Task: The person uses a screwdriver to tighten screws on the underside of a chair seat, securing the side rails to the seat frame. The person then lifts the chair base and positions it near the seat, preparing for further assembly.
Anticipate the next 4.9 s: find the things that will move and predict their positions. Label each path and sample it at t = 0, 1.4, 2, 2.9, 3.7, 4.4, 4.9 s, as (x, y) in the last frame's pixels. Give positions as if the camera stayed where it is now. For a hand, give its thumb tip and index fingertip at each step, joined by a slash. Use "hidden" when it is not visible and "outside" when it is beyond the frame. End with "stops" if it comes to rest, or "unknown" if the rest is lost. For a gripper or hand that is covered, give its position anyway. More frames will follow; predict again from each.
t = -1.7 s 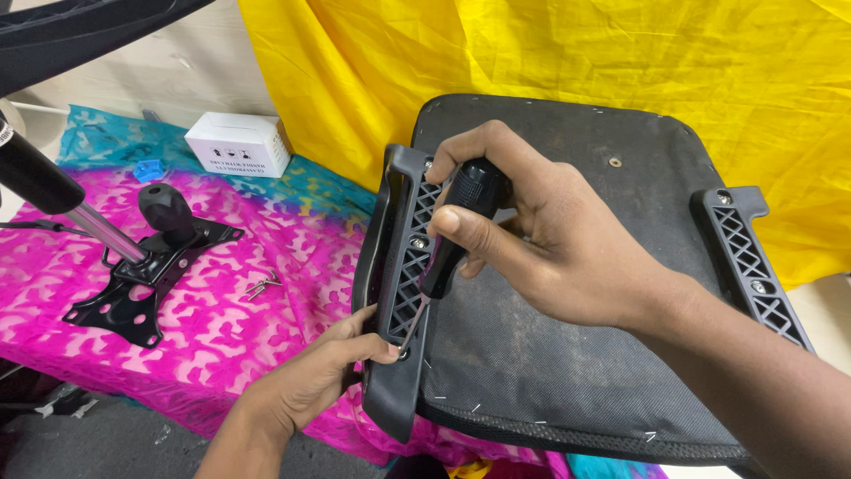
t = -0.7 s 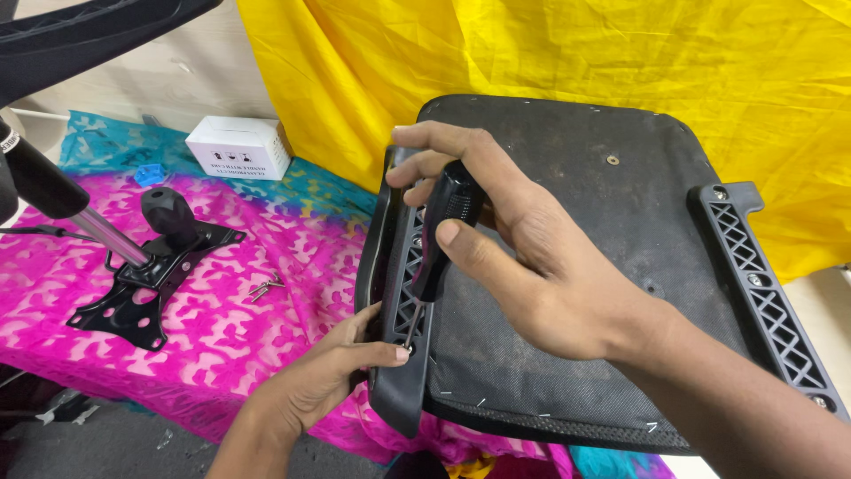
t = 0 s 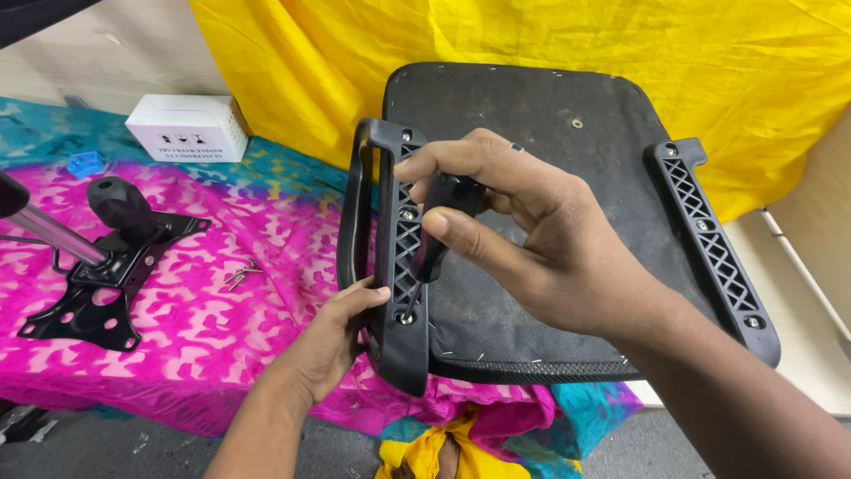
black-handled screwdriver: (436, 239) (396, 269) (426, 265) (421, 255) (426, 264) stops
left hand: (382, 292)/(399, 281) (374, 283)/(388, 267) (370, 284)/(397, 289) (368, 287)/(391, 296) (369, 277)/(394, 284) (413, 243)/(394, 260) (409, 242)/(409, 252)
right hand: (426, 222)/(391, 157) (431, 244)/(394, 177) (422, 232)/(416, 185) (451, 218)/(432, 165) (417, 236)/(410, 169) (448, 244)/(434, 163) (430, 243)/(412, 176)

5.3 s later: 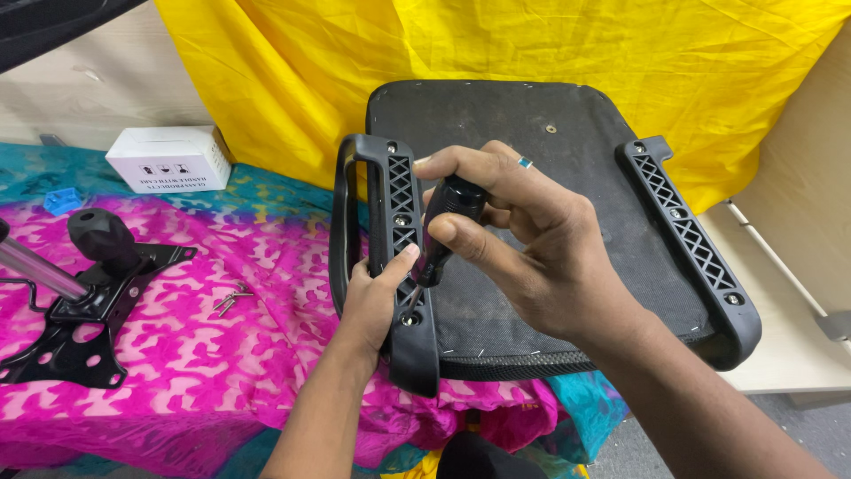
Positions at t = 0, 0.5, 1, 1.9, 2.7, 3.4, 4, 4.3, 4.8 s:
black-handled screwdriver: (437, 243) (433, 251) (429, 245) (433, 254) (423, 255) (419, 240) (422, 236) (427, 232) (424, 241)
right hand: (436, 231)/(419, 167) (428, 238)/(413, 173) (414, 235)/(404, 166) (422, 245)/(404, 176) (414, 240)/(405, 168) (427, 244)/(415, 163) (425, 236)/(413, 154) (416, 236)/(415, 149) (410, 252)/(407, 170)

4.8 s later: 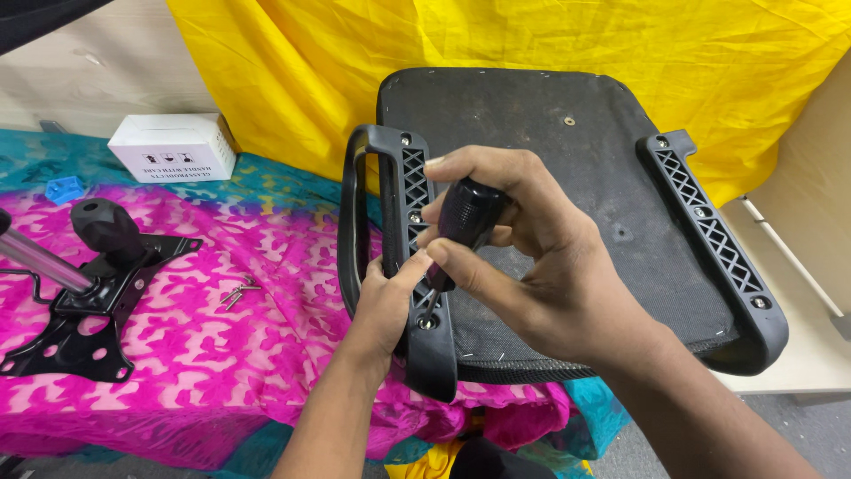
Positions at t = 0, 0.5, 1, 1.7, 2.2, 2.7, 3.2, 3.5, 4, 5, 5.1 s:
black-handled screwdriver: (452, 243) (454, 247) (458, 240) (455, 243) (459, 243) (446, 238) (447, 237) (455, 248) (474, 277) (438, 311) (433, 314)
right hand: (436, 255)/(436, 167) (432, 263)/(432, 200) (459, 240)/(454, 168) (427, 225)/(425, 183) (451, 236)/(433, 179) (453, 236)/(416, 154) (433, 238)/(433, 182) (436, 269)/(452, 223) (496, 314)/(466, 285) (496, 264)/(508, 253) (499, 270)/(518, 256)

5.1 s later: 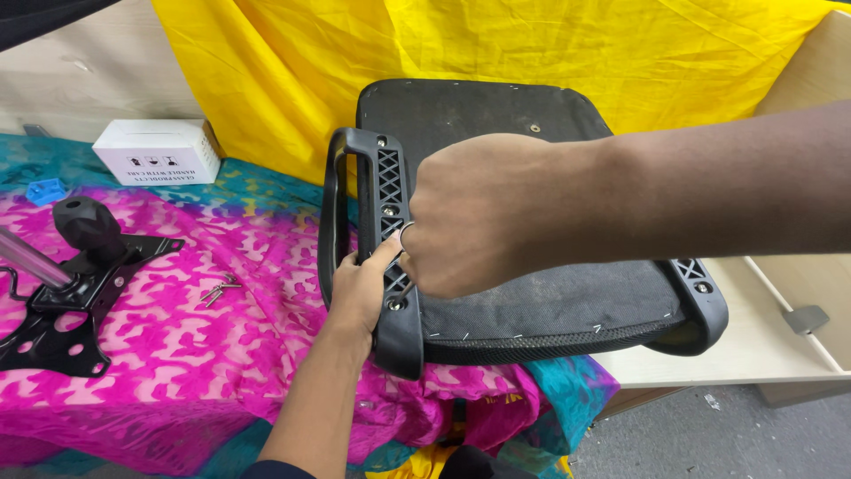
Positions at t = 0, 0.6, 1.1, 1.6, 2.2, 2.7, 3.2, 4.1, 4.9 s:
black-handled screwdriver: (410, 286) (429, 257) (441, 276) hidden hidden hidden (437, 290) hidden (450, 263)
left hand: (395, 235)/(395, 248) (398, 237)/(386, 251) (383, 237)/(398, 266) (456, 338)/(362, 287) (448, 359)/(360, 280) (447, 361)/(363, 282) (443, 357)/(362, 282) stops
right hand: (469, 246)/(485, 233) (454, 265)/(464, 239) (478, 265)/(488, 239) (466, 240)/(475, 230) (432, 260)/(444, 250) (465, 254)/(469, 244) (477, 281)/(481, 264) (458, 295)/(460, 272) (421, 285)/(493, 255)

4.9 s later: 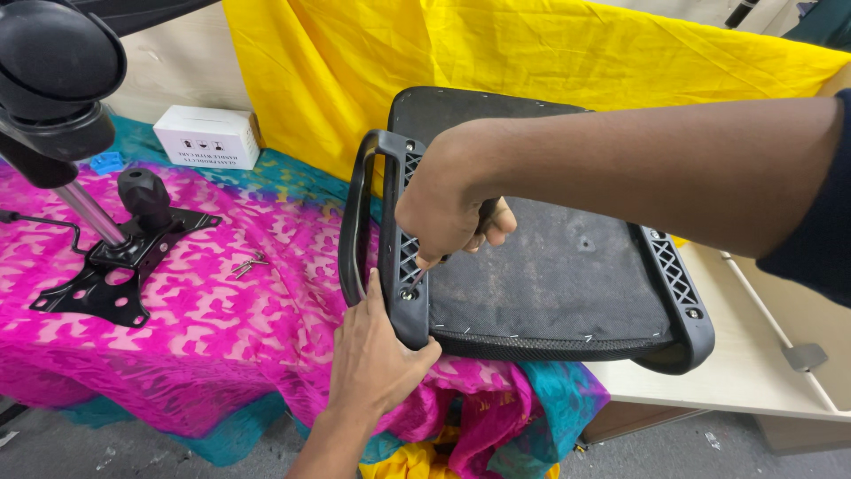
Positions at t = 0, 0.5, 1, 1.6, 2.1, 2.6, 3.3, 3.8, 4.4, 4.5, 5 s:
black-handled screwdriver: (445, 247) (434, 247) hidden hidden (429, 254) hidden hidden (423, 261) (431, 259) (433, 259) (470, 247)
left hand: (432, 340)/(365, 265) (434, 339)/(365, 271) (433, 344)/(366, 266) (433, 340)/(364, 263) (432, 341)/(362, 264) (423, 315)/(367, 266) (362, 274)/(369, 270) (361, 274)/(374, 271) (399, 282)/(387, 254) (426, 292)/(414, 267) (421, 285)/(422, 273)
right hand: (418, 264)/(485, 245) (464, 249)/(494, 224) (456, 245)/(468, 240) (436, 273)/(446, 240) (428, 263)/(474, 236) (458, 221)/(463, 212) (438, 247)/(439, 233) (439, 260)/(471, 233) (438, 268)/(461, 228) (440, 269)/(465, 229) (496, 272)/(460, 244)

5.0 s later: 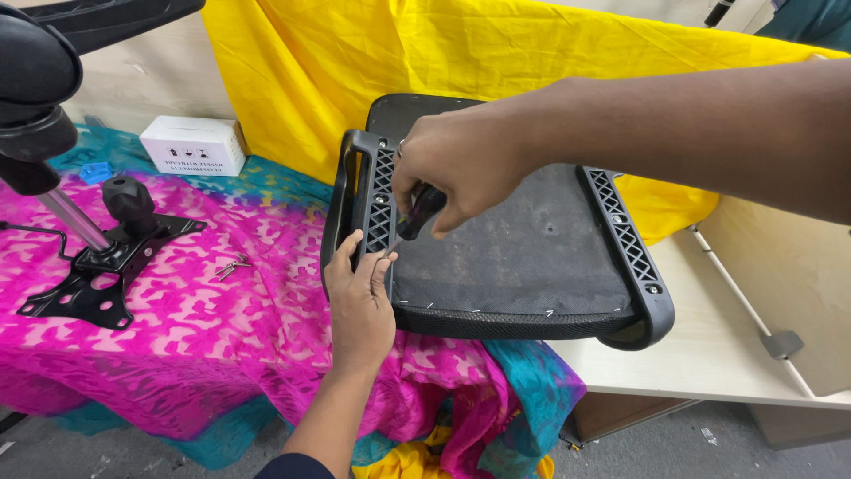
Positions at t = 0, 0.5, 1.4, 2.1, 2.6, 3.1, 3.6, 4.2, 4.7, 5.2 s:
black-handled screwdriver: (418, 216) (400, 216) (366, 213) (350, 205) (353, 210) (328, 211) (340, 202) (348, 222) (326, 213) (347, 231)
left hand: (385, 260)/(388, 251) (383, 260)/(392, 256) (392, 276)/(347, 227) (369, 266)/(376, 245) (401, 291)/(331, 234) (387, 287)/(329, 239) stops
right hand: (439, 236)/(410, 214) (420, 224)/(397, 209) (371, 232)/(379, 218) (365, 223)/(362, 205) (361, 220)/(364, 215) (345, 222)/(371, 216) (344, 212)/(377, 209) (350, 197)/(387, 209) (317, 237)/(327, 214) (367, 232)/(367, 230)

